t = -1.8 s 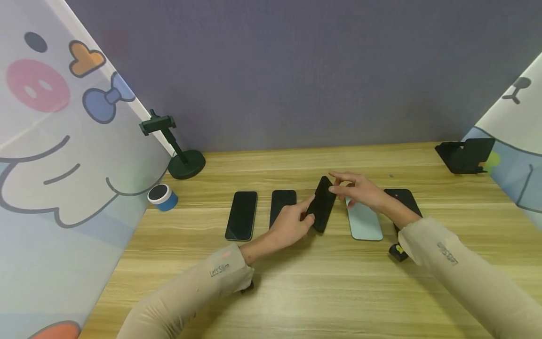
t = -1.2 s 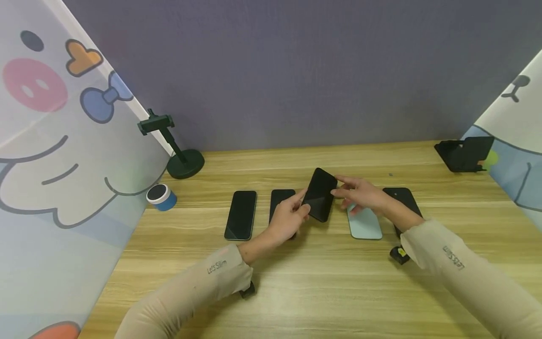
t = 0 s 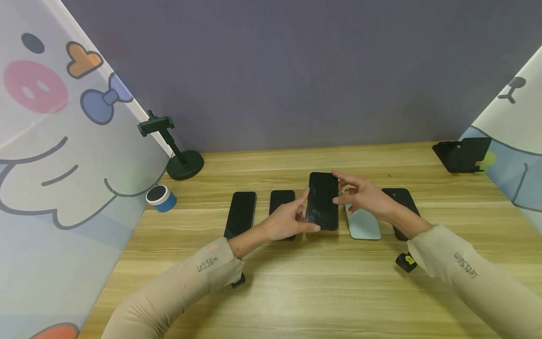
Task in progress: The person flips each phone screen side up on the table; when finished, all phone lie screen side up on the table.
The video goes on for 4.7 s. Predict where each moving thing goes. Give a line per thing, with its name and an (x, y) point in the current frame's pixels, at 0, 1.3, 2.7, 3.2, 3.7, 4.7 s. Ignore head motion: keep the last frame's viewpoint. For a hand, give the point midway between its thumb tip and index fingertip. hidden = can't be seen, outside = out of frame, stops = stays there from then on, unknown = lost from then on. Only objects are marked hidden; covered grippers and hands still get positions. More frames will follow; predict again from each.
black phone: (323, 201) (321, 212) stops
left hand: (316, 208) (315, 220) (315, 225) (315, 225) (315, 225) (322, 220)
right hand: (335, 185) (327, 198) (326, 200) (326, 200) (326, 200) (331, 192)

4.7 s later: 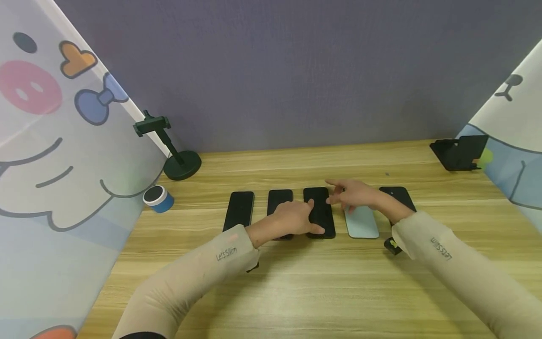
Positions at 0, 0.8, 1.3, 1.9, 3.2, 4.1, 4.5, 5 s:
left hand: (321, 220) (355, 225) (355, 224) (356, 223) (356, 225) (355, 226) (372, 229) (383, 228)
right hand: (329, 192) (362, 189) (361, 191) (361, 191) (365, 192) stops

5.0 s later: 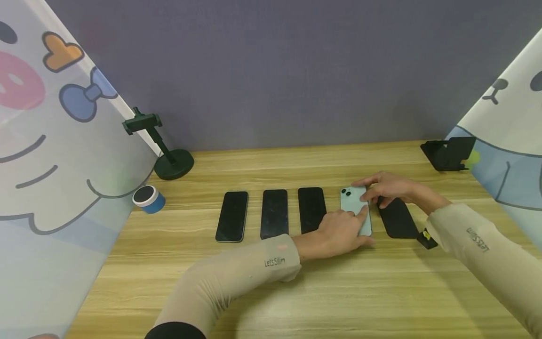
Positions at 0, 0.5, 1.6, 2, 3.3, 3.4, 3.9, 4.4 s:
phone with light blue back: (356, 210) (356, 210) (355, 204) (354, 207) (355, 191) (356, 190) (359, 193) (357, 201)
left hand: (378, 227) (377, 226) (366, 217) (357, 209) (349, 196) (351, 196) (353, 202) (352, 209)
right hand: (359, 193) (361, 193) (362, 183) (360, 177) (369, 174) (370, 172) (372, 175) (368, 183)

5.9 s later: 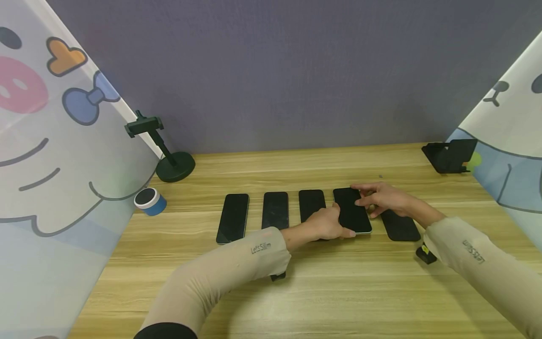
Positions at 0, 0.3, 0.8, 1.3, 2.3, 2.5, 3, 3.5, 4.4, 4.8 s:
left hand: (349, 220) (349, 222) (349, 221) (348, 223) (346, 224) (346, 224) (346, 224) (365, 217) (396, 228) (397, 234)
right hand: (356, 194) (355, 196) (355, 197) (355, 198) (356, 198) (357, 198) (357, 198) (370, 187) (396, 191) (396, 191)

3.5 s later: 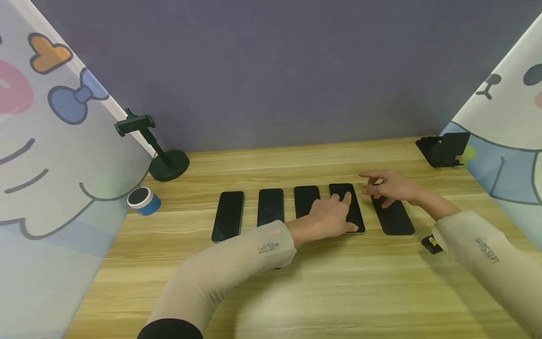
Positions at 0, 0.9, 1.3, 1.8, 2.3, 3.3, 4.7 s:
left hand: (360, 213) (390, 223) (392, 229) (392, 230) (392, 233) (392, 227) (416, 212)
right hand: (365, 183) (390, 186) (390, 186) (389, 186) (390, 184) (390, 186) (392, 180)

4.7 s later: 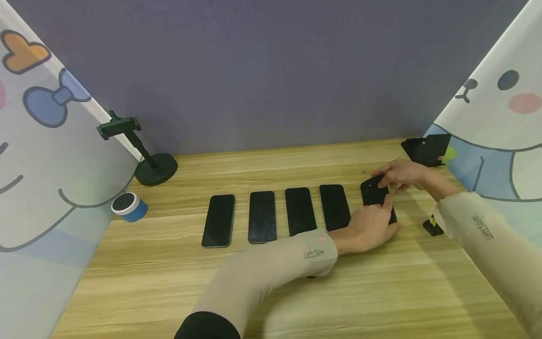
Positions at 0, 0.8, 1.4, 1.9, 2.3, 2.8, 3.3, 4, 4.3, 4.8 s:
black phone: (379, 200) (377, 197) (377, 198) (375, 197) (378, 186) (381, 186) (380, 187) (379, 195) (378, 197) (374, 201)
left hand: (404, 211) (394, 209) (381, 204) (371, 197) (372, 189) (377, 191) (377, 193) (376, 202) (375, 205) (375, 210)
right hand: (380, 181) (380, 176) (375, 173) (380, 173) (389, 168) (391, 165) (389, 166) (385, 175) (383, 178) (378, 185)

